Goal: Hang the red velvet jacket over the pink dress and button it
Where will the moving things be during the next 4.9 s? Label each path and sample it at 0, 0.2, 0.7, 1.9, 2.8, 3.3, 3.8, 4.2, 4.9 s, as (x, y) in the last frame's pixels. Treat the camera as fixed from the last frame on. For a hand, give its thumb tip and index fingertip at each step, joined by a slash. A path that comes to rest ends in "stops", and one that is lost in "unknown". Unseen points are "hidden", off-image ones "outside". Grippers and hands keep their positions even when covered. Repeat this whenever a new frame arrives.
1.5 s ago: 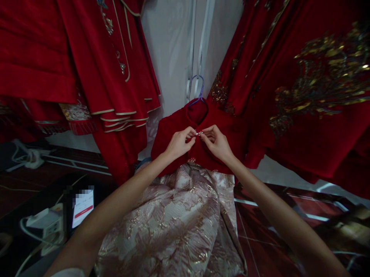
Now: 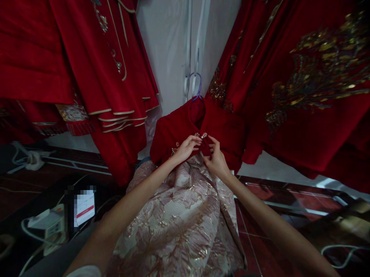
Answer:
left hand: (196, 141)/(200, 142) (194, 142)/(199, 143) (187, 147)/(189, 145) (180, 149)/(179, 146) (170, 158)/(174, 154) (176, 170)/(175, 165) (180, 168)/(179, 165) (184, 169)/(182, 166) (185, 169)/(184, 167)
right hand: (208, 157)/(210, 138) (222, 148)/(221, 143) (202, 142)/(203, 135) (184, 146)/(184, 145) (197, 158)/(196, 156) (195, 169)/(196, 166) (188, 168)/(192, 165) (185, 165)/(189, 164) (187, 166)/(187, 164)

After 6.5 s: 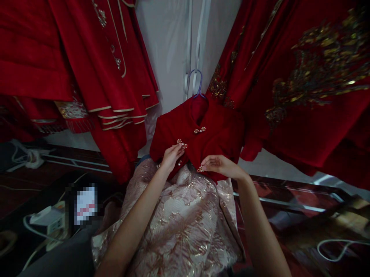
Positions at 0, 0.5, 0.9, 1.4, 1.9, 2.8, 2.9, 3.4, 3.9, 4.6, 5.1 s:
red velvet jacket: (198, 139) (198, 139) (201, 137) (202, 138) (201, 138) (200, 115) (200, 116) (160, 157) stops
pink brocade dress: (180, 219) (180, 219) (180, 219) (180, 219) (180, 219) (180, 219) (180, 219) (186, 198) (184, 201) stops
left hand: (182, 145)/(183, 145) (186, 142)/(188, 146) (201, 133)/(201, 130) (204, 131)/(207, 131) (204, 131)/(203, 130) (174, 116)/(172, 118) (172, 119)/(169, 120) (168, 116)/(166, 120) (164, 136)/(163, 140) (184, 136)/(186, 138) (185, 135)/(187, 138)
right hand: (205, 169)/(202, 166) (202, 170)/(200, 167) (216, 177)/(212, 176) (215, 150)/(212, 149) (210, 123)/(208, 119) (230, 106)/(235, 114) (231, 106)/(235, 117) (241, 111)/(237, 112) (236, 136)/(234, 140) (264, 125)/(260, 124) (256, 117)/(253, 117)

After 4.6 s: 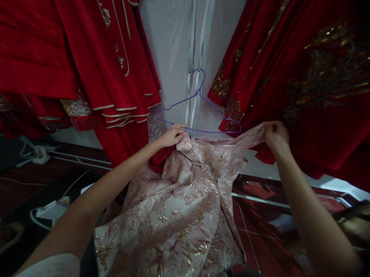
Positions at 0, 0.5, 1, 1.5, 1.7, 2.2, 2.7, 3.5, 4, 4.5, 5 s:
red velvet jacket: (161, 159) (161, 159) (161, 159) (161, 159) (161, 159) (161, 159) (161, 159) (161, 159) (161, 156) (157, 141) (183, 129)
pink brocade dress: (185, 204) (185, 203) (186, 198) stops
left hand: (186, 135)/(188, 138) (188, 135)/(189, 138) (182, 124)/(185, 128) (159, 125)/(159, 128) (160, 124)/(160, 127) (159, 126)/(159, 129) (159, 122)/(159, 126) (172, 111)/(174, 115) (179, 141)/(180, 137) (160, 113)/(158, 115) (197, 89)/(196, 95)
right hand: (269, 126)/(264, 124) (260, 117)/(257, 117) (235, 107)/(234, 112) (236, 105)/(237, 111) (236, 105)/(238, 110) (236, 105)/(238, 110) (236, 105)/(239, 110) (235, 107)/(237, 112) (233, 108)/(236, 113) (233, 107)/(237, 113) (230, 105)/(236, 115)

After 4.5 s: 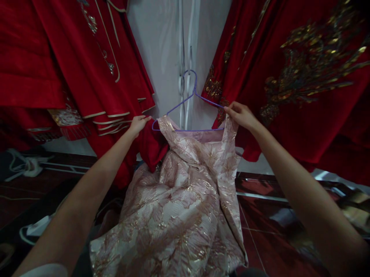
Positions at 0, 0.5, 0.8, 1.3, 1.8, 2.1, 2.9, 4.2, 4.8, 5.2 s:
red velvet jacket: (151, 146) (171, 136) (167, 137) (159, 139) (160, 141) (163, 136) (190, 128) (191, 141) (191, 141) (197, 141)
pink brocade dress: (183, 201) (184, 204) (177, 223) stops
purple wire hanger: (195, 105) (196, 105) (193, 92) stops
left hand: (153, 117)/(152, 119) (188, 92)/(187, 98) (176, 102)/(178, 109) (173, 106)/(176, 110) (173, 107)/(176, 110) (176, 110)/(175, 116) (180, 114)/(179, 117) (186, 144)/(185, 139) (191, 142)/(191, 140) (190, 141)/(191, 140)
right hand: (224, 108)/(229, 113) (221, 105)/(228, 115) (198, 120)/(200, 125) (190, 125)/(192, 131) (190, 125)/(191, 130) (194, 124)/(196, 121) (252, 123)/(249, 118) (190, 139)/(190, 135) (193, 137)/(192, 135) (193, 139)/(194, 135)

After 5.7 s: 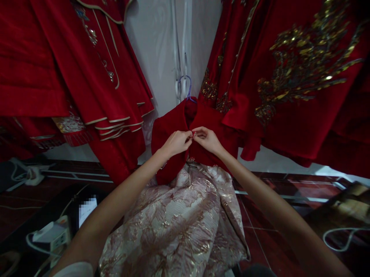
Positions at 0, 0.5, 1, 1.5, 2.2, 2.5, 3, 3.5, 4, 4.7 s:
left hand: (192, 140)/(193, 141) (191, 151)/(192, 139) (183, 151)/(184, 149) (177, 148)/(174, 145) (177, 148)/(176, 144) (176, 147)/(176, 144) (170, 156)/(171, 152) (176, 166)/(174, 160) (180, 161)/(177, 160) (188, 165)/(186, 162)
right hand: (193, 137)/(192, 133) (202, 144)/(202, 136) (202, 154)/(202, 147) (225, 126)/(225, 122) (180, 145)/(178, 144) (179, 144)/(177, 143) (192, 149)/(189, 148) (198, 164)/(199, 160) (214, 145)/(213, 147) (189, 160)/(189, 159)

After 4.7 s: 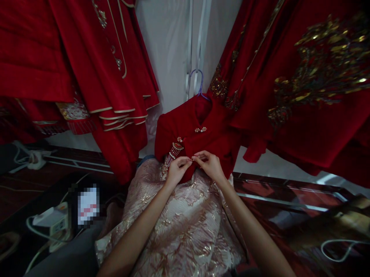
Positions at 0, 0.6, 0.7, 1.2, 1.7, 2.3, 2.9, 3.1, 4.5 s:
red velvet jacket: (198, 138) (198, 139) (199, 139) (199, 139) (199, 139) (199, 141) (200, 141) (201, 141) (199, 115)
left hand: (192, 163)/(190, 160) (191, 163)/(192, 161) (188, 163)/(190, 159) (194, 165)/(193, 162) (189, 154)/(187, 154) (183, 142)/(185, 143) (197, 137)/(197, 138) (204, 133)/(205, 130) unknown
right hand: (194, 157)/(194, 157) (196, 158)/(197, 155) (200, 154)/(201, 152) (199, 158)/(199, 156) (199, 160)/(199, 158) (206, 164)/(204, 163) (212, 170)/(209, 169) (216, 172)/(213, 171) (230, 112)/(236, 118)

